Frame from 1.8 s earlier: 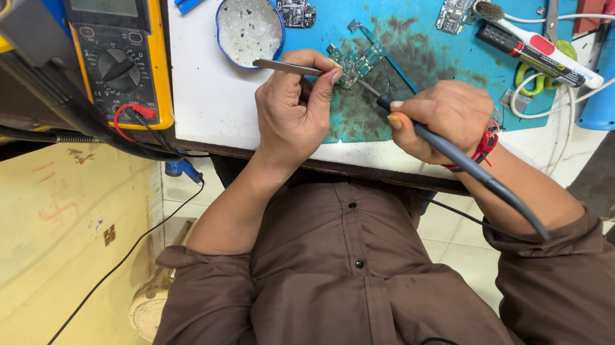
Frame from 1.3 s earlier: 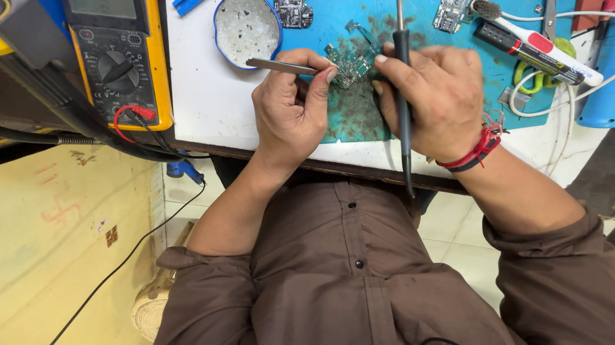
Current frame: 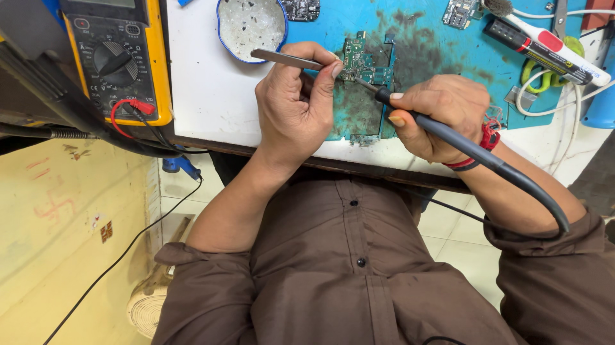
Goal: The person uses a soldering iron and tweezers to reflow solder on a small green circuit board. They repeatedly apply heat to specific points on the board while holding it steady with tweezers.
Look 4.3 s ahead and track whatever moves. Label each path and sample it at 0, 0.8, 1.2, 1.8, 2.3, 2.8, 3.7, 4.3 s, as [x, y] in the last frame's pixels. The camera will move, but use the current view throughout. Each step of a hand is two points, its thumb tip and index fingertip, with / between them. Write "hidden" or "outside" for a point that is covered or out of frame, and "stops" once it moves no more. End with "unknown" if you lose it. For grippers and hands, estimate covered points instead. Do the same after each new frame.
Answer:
dark grey soldering iron: [427, 124] [425, 128] [425, 129] [424, 129] [425, 129] [417, 87] [443, 112] [430, 125]
right hand: [387, 111]/[400, 99] [386, 113]/[397, 101] [386, 112]/[397, 102] [387, 113]/[396, 103] [388, 112]/[397, 102] [388, 89]/[399, 69] [414, 95]/[423, 87] [401, 104]/[404, 102]

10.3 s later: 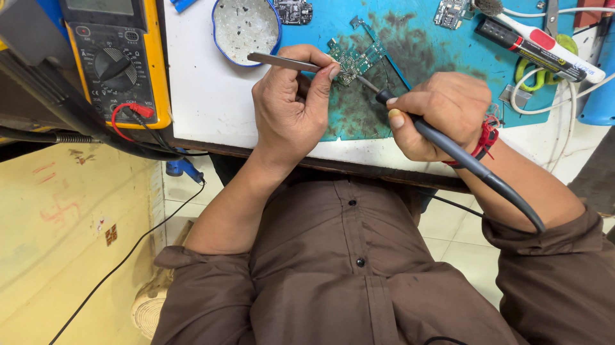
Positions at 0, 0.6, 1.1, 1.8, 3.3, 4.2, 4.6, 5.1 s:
dark grey soldering iron: [424, 128] [421, 129] [429, 116] [389, 75] [428, 128] [424, 129] [425, 127] [428, 124]
metal tweezers: [292, 64] [293, 65] [287, 62] [286, 103] [303, 78] stops
left hand: [334, 62]/[328, 63] [334, 64]/[328, 64] [330, 65]/[324, 60] [317, 102]/[308, 89] [339, 76]/[335, 70] stops
right hand: [393, 105]/[399, 104] [391, 108]/[397, 105] [392, 93]/[395, 81] [380, 58]/[385, 31] [396, 107]/[402, 107] [395, 111]/[399, 109] [395, 109]/[401, 107] [398, 107]/[401, 104]

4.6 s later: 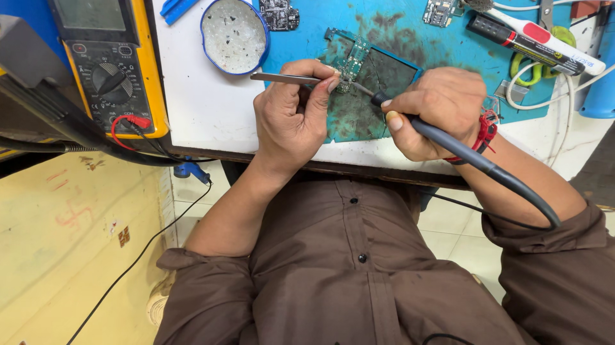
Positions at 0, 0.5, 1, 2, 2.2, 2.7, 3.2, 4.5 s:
dark grey soldering iron: [421, 126] [425, 122] [423, 124] [435, 110] stops
right hand: [391, 108]/[397, 106] [393, 106]/[397, 103] [392, 107]/[396, 104] [405, 97]/[411, 98] [402, 100]/[408, 99] stops

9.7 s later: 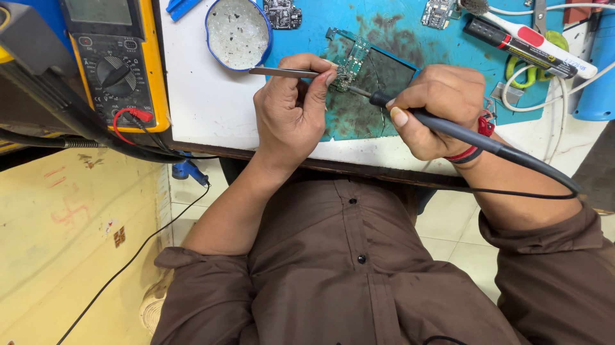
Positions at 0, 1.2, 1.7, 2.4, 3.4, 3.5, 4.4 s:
dark grey soldering iron: [426, 119] [427, 119] [428, 118] [394, 94] [431, 113] [430, 112] [415, 91]
metal tweezers: [293, 73] [293, 73] [294, 73] [293, 72] [297, 70] [298, 68] [286, 47]
green circuit board: [353, 63] [353, 63] [352, 64] [351, 64] [348, 58] [349, 55] [341, 44]
left hand: [329, 70]/[327, 66] [329, 70]/[327, 66] [329, 70]/[327, 66] [329, 69]/[325, 65] [331, 70]/[327, 64] [331, 69]/[327, 63] [323, 49]/[317, 46]
right hand: [396, 107]/[401, 107] [397, 106]/[402, 105] [397, 106]/[402, 105] [367, 81]/[377, 60] [399, 95]/[404, 96] [397, 92]/[404, 95] [381, 78]/[391, 83]

